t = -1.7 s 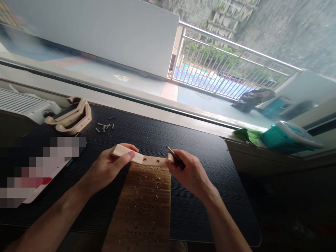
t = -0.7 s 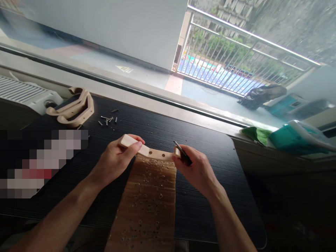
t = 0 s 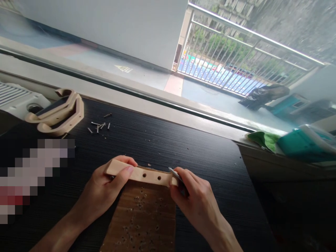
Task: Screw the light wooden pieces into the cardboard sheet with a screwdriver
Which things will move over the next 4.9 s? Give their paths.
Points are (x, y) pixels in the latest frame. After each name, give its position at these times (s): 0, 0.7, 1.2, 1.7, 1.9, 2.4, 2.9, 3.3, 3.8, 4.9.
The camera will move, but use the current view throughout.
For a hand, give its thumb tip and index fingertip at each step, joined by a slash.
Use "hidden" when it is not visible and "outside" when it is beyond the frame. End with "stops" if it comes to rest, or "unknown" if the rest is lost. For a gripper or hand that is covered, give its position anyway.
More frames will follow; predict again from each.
light wooden U-shaped piece with two holes: (144, 175) (145, 174) (147, 171) (145, 177) (145, 178) (141, 188) (142, 199) (142, 202) (141, 199) (144, 181)
small black and red screwdriver: (178, 180) (178, 177) (186, 172) (179, 176) (179, 176) (179, 192) (180, 206) (181, 207) (180, 195) (202, 155)
left hand: (132, 166)/(133, 167) (134, 164)/(135, 167) (134, 159)/(136, 162) (134, 168)/(135, 169) (133, 167)/(135, 170) (128, 177)/(133, 180) (127, 185)/(131, 189) (125, 189)/(130, 193) (125, 184)/(129, 187) (128, 170)/(131, 172)
right hand: (175, 184)/(171, 178) (174, 183)/(170, 174) (179, 179)/(175, 172) (175, 182)/(171, 177) (175, 183)/(171, 177) (176, 196)/(171, 186) (178, 210)/(173, 199) (177, 211)/(173, 198) (175, 198)/(171, 191) (196, 163)/(185, 156)

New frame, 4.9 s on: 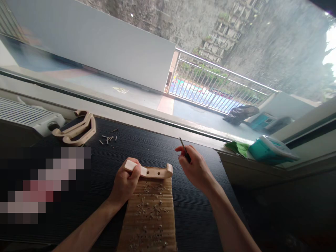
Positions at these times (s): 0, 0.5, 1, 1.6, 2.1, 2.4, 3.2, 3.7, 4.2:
light wooden U-shaped piece with two holes: (149, 173) (144, 173) (136, 169) (144, 173) (135, 170) (134, 169) (137, 171) (146, 173) (149, 170)
small black and red screwdriver: (185, 150) (116, 126) (113, 125) (150, 167) (139, 180) (142, 177) (144, 172) (154, 158) (179, 166)
right hand: (182, 155)/(176, 153) (120, 130)/(117, 131) (111, 131)/(113, 127) (154, 167)/(151, 171) (146, 175)/(147, 178) (148, 177)/(146, 176) (145, 174)/(142, 173) (155, 161)/(154, 162) (172, 168)/(171, 168)

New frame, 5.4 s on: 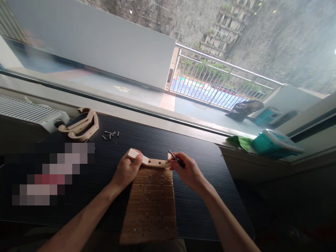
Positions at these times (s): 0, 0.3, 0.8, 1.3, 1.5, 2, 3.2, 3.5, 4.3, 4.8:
light wooden U-shaped piece with two holes: (150, 162) (150, 161) (150, 160) (149, 161) (147, 161) (141, 161) (147, 163) stops
small black and red screwdriver: (177, 160) (177, 160) (176, 162) (165, 148) (153, 152) (144, 160) (154, 150) (153, 154) (154, 157) (151, 156)
small metal screw: (166, 166) (167, 165) (166, 164) hidden hidden hidden (146, 160) stops
right hand: (172, 161)/(170, 160) (172, 162)/(169, 160) (171, 162)/(170, 162) (163, 151)/(163, 153) (156, 154)/(154, 156) (147, 159)/(150, 163) (160, 151)/(154, 154) (159, 154)/(156, 159) (161, 157)/(160, 162) (160, 154)/(158, 159)

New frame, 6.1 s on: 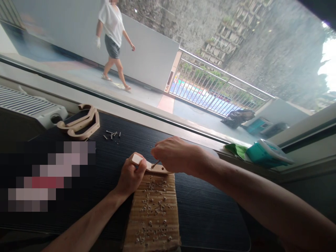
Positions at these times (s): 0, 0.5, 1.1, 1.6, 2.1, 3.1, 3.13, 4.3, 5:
left hand: (144, 159)/(144, 163) (144, 160)/(144, 163) (145, 159)/(144, 163) (145, 159)/(144, 163) (145, 159)/(145, 162) (152, 169)/(150, 171) (152, 169)/(150, 171) (153, 167)/(151, 170) (155, 165)/(160, 163)
right hand: (164, 161)/(162, 164) (162, 162)/(157, 158) (166, 159)/(161, 160) (160, 160)/(162, 160) (162, 161)/(162, 161) (159, 161)/(165, 165) (159, 160)/(165, 165) (159, 159)/(164, 166) (159, 163)/(158, 163)

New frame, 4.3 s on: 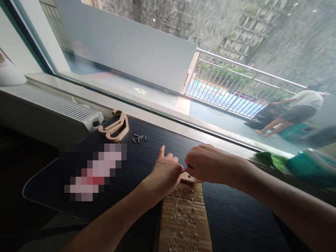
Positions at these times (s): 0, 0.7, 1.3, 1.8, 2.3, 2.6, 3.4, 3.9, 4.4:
small black and red screwdriver: (185, 169) (186, 170) (193, 165) (195, 164) (194, 164) (197, 168) stops
left hand: (181, 173)/(179, 176) (183, 171)/(188, 170) (184, 170)/(183, 177) (184, 170)/(183, 174) (184, 171)/(184, 172) (185, 171)/(182, 177) (185, 171)/(182, 176) (178, 177)/(183, 174) (183, 176)/(184, 177)
right hand: (191, 168)/(196, 175) (191, 171)/(189, 171) (198, 169)/(193, 167) (198, 168)/(196, 168) (196, 168)/(194, 168) (204, 169)/(197, 168) (200, 170)/(196, 167) (203, 170)/(200, 171) (202, 171)/(199, 171)

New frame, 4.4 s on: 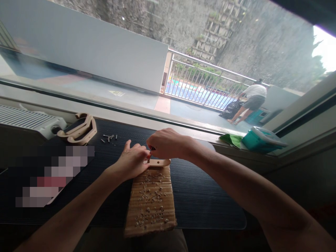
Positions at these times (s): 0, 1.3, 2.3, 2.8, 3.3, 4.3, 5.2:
right hand: (155, 151)/(155, 153) (153, 151)/(153, 154) (154, 151)/(154, 153) (155, 152)/(154, 153) (154, 149)/(150, 150) (155, 145)/(147, 138) (156, 144)/(149, 138)

